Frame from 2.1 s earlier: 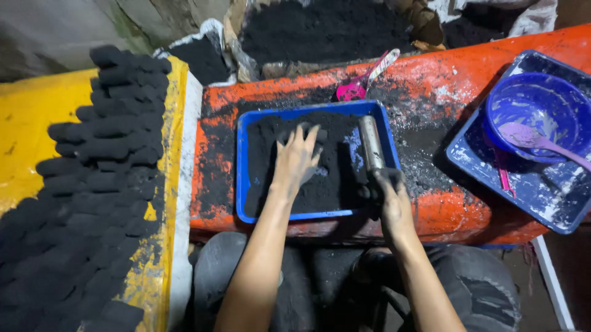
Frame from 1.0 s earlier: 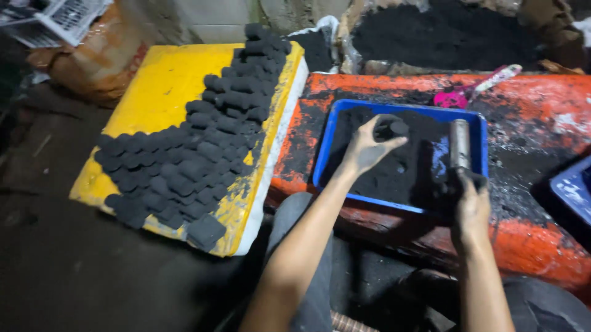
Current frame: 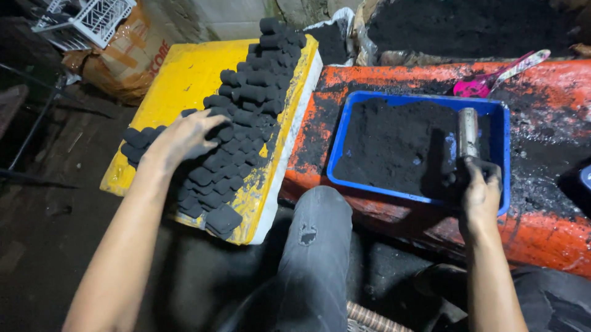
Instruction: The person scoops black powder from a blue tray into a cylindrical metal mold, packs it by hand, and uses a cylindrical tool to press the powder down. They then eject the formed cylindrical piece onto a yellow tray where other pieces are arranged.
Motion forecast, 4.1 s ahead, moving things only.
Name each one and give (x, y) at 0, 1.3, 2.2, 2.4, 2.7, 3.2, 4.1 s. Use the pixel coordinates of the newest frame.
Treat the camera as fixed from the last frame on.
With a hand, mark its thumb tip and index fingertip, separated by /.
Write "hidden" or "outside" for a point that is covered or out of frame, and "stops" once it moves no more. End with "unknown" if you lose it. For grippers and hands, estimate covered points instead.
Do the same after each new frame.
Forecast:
cylindrical metal mold: (468, 133) (392, 126) (396, 137) (397, 137) (398, 137) (383, 130) (450, 117)
dark cylindrical pressing rod: (469, 172) (406, 177) (430, 176) (430, 175) (434, 170) (483, 171) (386, 110)
left hand: (215, 145)/(230, 123) (394, 112)/(385, 107) (390, 116)/(389, 123) (390, 113)/(392, 119) (381, 114)/(385, 121) (370, 94)/(371, 102) (432, 139)/(434, 92)
right hand: (471, 162)/(473, 163) (400, 176)/(408, 170) (435, 218)/(448, 181) (421, 191)/(446, 170) (429, 195)/(448, 167) (499, 176)/(523, 169) (427, 119)/(442, 108)

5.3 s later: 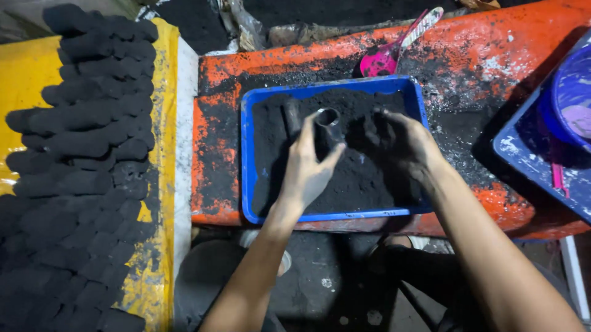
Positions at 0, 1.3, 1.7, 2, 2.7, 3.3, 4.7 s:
cylindrical metal mold: (326, 129) (343, 139) (342, 140) (343, 140) (356, 145) (344, 138) (354, 141)
left hand: (342, 146)/(323, 112) (350, 154)/(332, 123) (351, 155)/(335, 124) (351, 154)/(335, 124) (354, 159)/(343, 130) (348, 152)/(330, 126) (358, 161)/(340, 128)
right hand: (379, 111)/(372, 113) (369, 174)/(377, 130) (348, 204)/(339, 176) (334, 208)/(341, 200) (405, 68)/(399, 99) (382, 152)/(382, 123) (407, 61)/(393, 105)

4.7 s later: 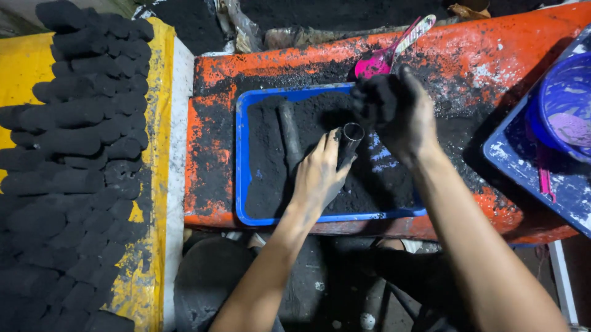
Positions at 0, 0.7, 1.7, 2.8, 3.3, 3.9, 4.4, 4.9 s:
cylindrical metal mold: (349, 143) (330, 140) (334, 145) (332, 140) (337, 141) (337, 137) (337, 137) (338, 146)
left hand: (352, 162)/(336, 130) (344, 154)/(327, 138) (338, 158)/(323, 133) (340, 155)/(321, 128) (341, 157)/(322, 128) (341, 157)/(321, 131) (342, 152)/(321, 130) (344, 162)/(327, 134)
right hand: (402, 65)/(388, 107) (343, 166)/(357, 102) (401, 58)/(352, 72) (351, 206)/(354, 189) (393, 91)/(373, 99) (357, 131)/(364, 110) (368, 139)/(365, 134) (366, 97)/(357, 93)

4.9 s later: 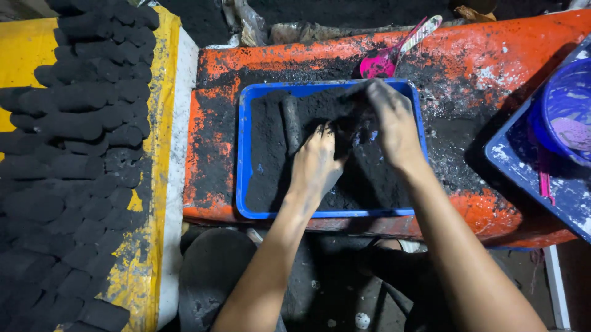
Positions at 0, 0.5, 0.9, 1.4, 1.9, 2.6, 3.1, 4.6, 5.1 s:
dark cylindrical pressing rod: (292, 124) (286, 113) (294, 80) (357, 113) (347, 126) (341, 130) (368, 111) (331, 126) (339, 110)
left hand: (347, 156)/(331, 127) (328, 148)/(332, 143) (347, 157)/(340, 150) (342, 156)/(336, 136) (344, 156)/(337, 136) (348, 154)/(334, 137) (353, 139)/(347, 137) (356, 142)/(344, 145) (353, 132)/(347, 138)
right hand: (373, 89)/(364, 85) (297, 138)/(305, 129) (281, 104)/(310, 107) (357, 117)/(386, 114) (342, 125)/(357, 121) (340, 134)/(355, 123) (399, 97)/(373, 94) (332, 123)/(357, 110) (325, 105)/(358, 97)

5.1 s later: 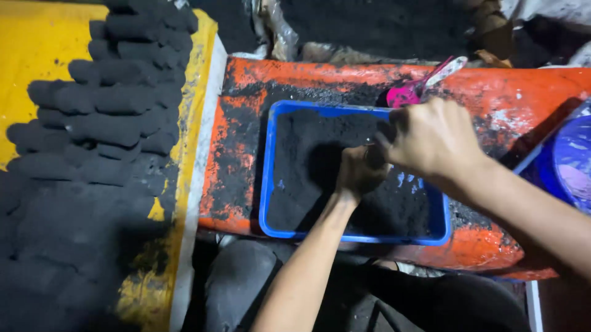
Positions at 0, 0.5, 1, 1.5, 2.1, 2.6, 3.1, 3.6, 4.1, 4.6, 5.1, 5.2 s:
cylindrical metal mold: (371, 157) (373, 184) (396, 195) (398, 205) (403, 224) (496, 210) (492, 206) (493, 222) (492, 225) (486, 222) (492, 225) (493, 224)
dark cylindrical pressing rod: (388, 140) (427, 174) (409, 269) (406, 272) (404, 273) (466, 261) (463, 258) (459, 265) (463, 264) (459, 264) (463, 268) (463, 267)
black cylindrical briquette: hidden hidden hidden hidden (405, 171) (395, 160) (399, 153) (245, 153) outside (56, 202) (81, 205) (93, 206)
left hand: (386, 159)/(380, 163) (386, 182)/(365, 152) (385, 165)/(371, 158) (414, 182)/(404, 192) (426, 200)/(418, 207) (388, 172)/(402, 145) (405, 165)/(400, 139) (246, 127)/(263, 139) (9, 223)/(3, 197) (102, 228)/(30, 156) (130, 233)/(59, 156) (144, 225)/(51, 136)
right hand: (380, 136)/(411, 132) (433, 173)/(457, 156) (404, 288)/(412, 279) (399, 283)/(403, 283) (401, 268)/(397, 265) (484, 245)/(449, 249) (474, 241)/(448, 258) (483, 252)/(455, 259) (480, 251)/(452, 258) (475, 252)/(448, 258) (483, 253)/(452, 260) (478, 251)/(452, 264)

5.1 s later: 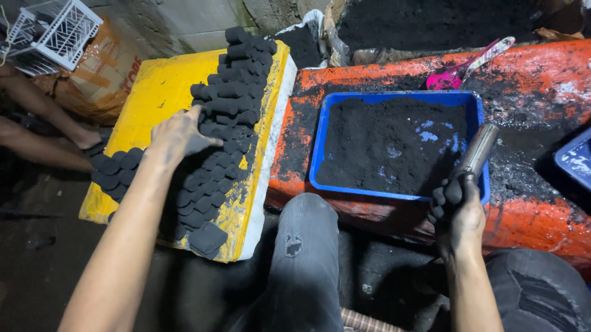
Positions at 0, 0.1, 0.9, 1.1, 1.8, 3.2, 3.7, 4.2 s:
cylindrical metal mold: (477, 150) (478, 150) (393, 146) (383, 132) (391, 145) (418, 155) (411, 128) (387, 122)
dark cylindrical pressing rod: (455, 191) (456, 190) (404, 196) (401, 188) (419, 171) (499, 109) (558, 117) outside
left hand: (224, 143)/(199, 104) (230, 133)/(198, 90) (400, 130)/(387, 118) (387, 118)/(378, 114) (388, 126)/(372, 133) (416, 173)/(410, 164) (396, 140)/(407, 117) (371, 137)/(377, 123)
right hand: (472, 176)/(446, 186) (469, 176)/(446, 188) (403, 201)/(395, 187) (396, 191)/(409, 187) (421, 186)/(439, 183) (516, 81)/(541, 71) unknown

